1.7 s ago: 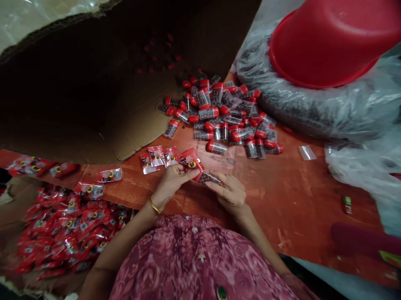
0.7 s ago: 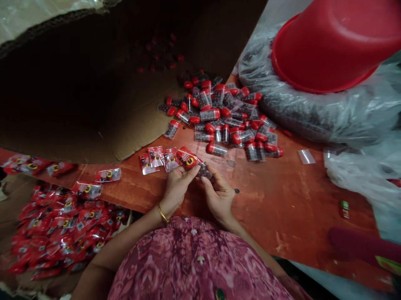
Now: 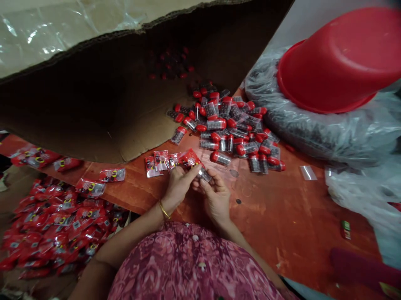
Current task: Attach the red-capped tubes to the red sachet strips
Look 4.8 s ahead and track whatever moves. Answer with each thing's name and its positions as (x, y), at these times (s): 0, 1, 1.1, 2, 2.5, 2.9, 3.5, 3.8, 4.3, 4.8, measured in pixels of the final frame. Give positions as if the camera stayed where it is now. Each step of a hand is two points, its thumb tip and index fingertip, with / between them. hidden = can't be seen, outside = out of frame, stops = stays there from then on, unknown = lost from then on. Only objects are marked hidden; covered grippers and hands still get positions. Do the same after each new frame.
red printed sachet: (190, 161) (110, 179) (83, 172) stops
red printed sachet: hidden (176, 165) (176, 165) (180, 164) (188, 158) (187, 169) (187, 167) (188, 169) (188, 171) (185, 166)
red-capped clear tube: (221, 158) (217, 159) (217, 159) (217, 157) (221, 157) (221, 157) (217, 165) (209, 190) (206, 187) (203, 177)
left hand: (201, 165)/(200, 175) (108, 174)/(113, 175) (91, 178)/(98, 174) (180, 165)/(184, 162) (190, 168)/(185, 157) (193, 168)/(190, 170) (190, 163)/(186, 169) (195, 164)/(191, 173) (191, 165)/(190, 170) (197, 169)/(195, 173)
right hand: (202, 182)/(206, 173) (213, 165)/(215, 158) (214, 164)/(218, 156) (215, 164)/(217, 155) (195, 165)/(191, 168) (200, 169)/(197, 174) (215, 168)/(219, 167) (209, 191)/(206, 189) (204, 187)/(202, 185) (201, 179)/(199, 174)

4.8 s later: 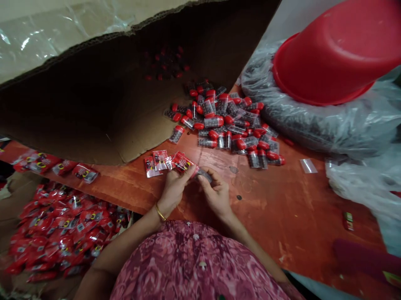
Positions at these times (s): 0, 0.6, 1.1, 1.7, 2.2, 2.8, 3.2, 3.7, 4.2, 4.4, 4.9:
red printed sachet: (184, 164) (183, 159) (190, 162) (87, 183) hidden hidden hidden hidden hidden hidden hidden
red-capped clear tube: (202, 174) (193, 172) hidden hidden hidden hidden hidden hidden hidden hidden hidden
red printed sachet: hidden hidden hidden (177, 164) (177, 164) (181, 162) (184, 158) (188, 171) (190, 169) (190, 167) (191, 171)
red-capped clear tube: hidden hidden hidden (240, 147) (218, 167) (219, 166) (221, 167) (221, 167) (217, 166) (214, 177) (208, 183)
left hand: (195, 167)/(194, 171) (195, 163)/(195, 166) (198, 168)/(197, 177) (100, 186)/(101, 196) (98, 191)/(96, 192) (180, 163)/(183, 161) (186, 164)/(187, 157) (194, 170)/(191, 172) (192, 163)/(187, 168) (191, 163)/(188, 169) (197, 167)/(194, 172)
right hand: (200, 177)/(199, 171) (197, 177)/(199, 174) (193, 175)/(201, 177) (232, 150)/(243, 137) (218, 165)/(222, 153) (217, 168)/(223, 154) (192, 165)/(188, 165) (199, 172)/(195, 177) (219, 170)/(218, 163) (219, 179)/(213, 178) (211, 185)/(207, 187)

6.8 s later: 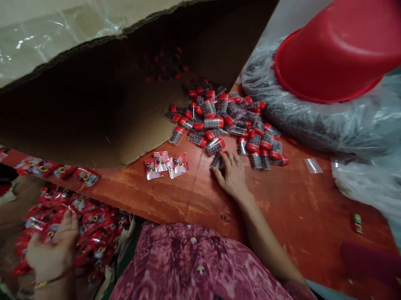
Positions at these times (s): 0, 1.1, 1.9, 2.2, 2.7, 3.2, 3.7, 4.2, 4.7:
red printed sachet: (180, 163) (187, 155) (186, 148) (189, 148) (183, 165) (185, 168) (191, 166) (193, 172) (196, 176)
red-capped clear tube: (217, 160) (215, 170) (215, 170) (215, 170) (215, 170) (214, 175) (226, 176) (223, 184) (212, 188)
left hand: (52, 213)/(65, 214) (186, 164)/(188, 157) (185, 154)/(184, 159) (186, 155)/(188, 160) (186, 170)/(187, 171) (186, 162)/(184, 167) (191, 162)/(189, 166) (192, 164)/(190, 171) (195, 169)/(192, 178)
right hand: (213, 166)/(218, 152) (191, 167)/(190, 167) (200, 158)/(196, 156) (196, 157)/(192, 153) (189, 170)/(189, 179) (209, 181)/(213, 170) (224, 181)/(227, 170) (232, 185)/(224, 181) (221, 184)/(214, 185)

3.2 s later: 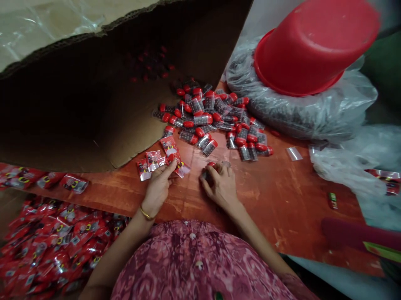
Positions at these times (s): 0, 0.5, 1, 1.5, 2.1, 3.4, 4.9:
red printed sachet: (178, 166) (184, 163) (186, 169) (189, 173) (180, 161) (182, 160) hidden
red-capped clear tube: (207, 171) (219, 170) (216, 179) (205, 183) (194, 171) (193, 170) hidden
red-capped clear tube: (210, 148) (210, 148) (210, 148) (210, 148) (210, 148) (210, 148) (211, 162)
left hand: (179, 160)/(177, 165) (184, 159)/(182, 164) (185, 161)/(184, 168) (188, 166)/(186, 175) (191, 165)/(190, 168) (193, 170)/(196, 178) unknown
right hand: (203, 177)/(206, 166) (217, 175)/(219, 165) (224, 178)/(217, 175) (214, 178)/(208, 180) (203, 172)/(197, 169) (200, 172)/(198, 168) (208, 168)/(208, 158)

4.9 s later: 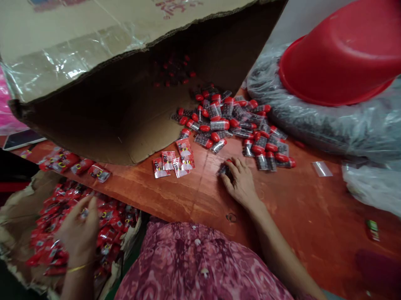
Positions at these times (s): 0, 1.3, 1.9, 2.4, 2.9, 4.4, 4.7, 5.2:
red printed sachet: (184, 148) (200, 170) (199, 182) (194, 176) (196, 162) (190, 156) stops
red-capped clear tube: (225, 167) (228, 170) (228, 170) (223, 172) (218, 164) (207, 173) (204, 172) (205, 170)
right hand: (221, 173)/(223, 163) (218, 179)/(211, 170) (205, 177)/(206, 187) (221, 170)/(225, 179) (221, 169)/(222, 168) (206, 177)/(207, 176) (201, 176)/(202, 174) (204, 174)/(203, 174)

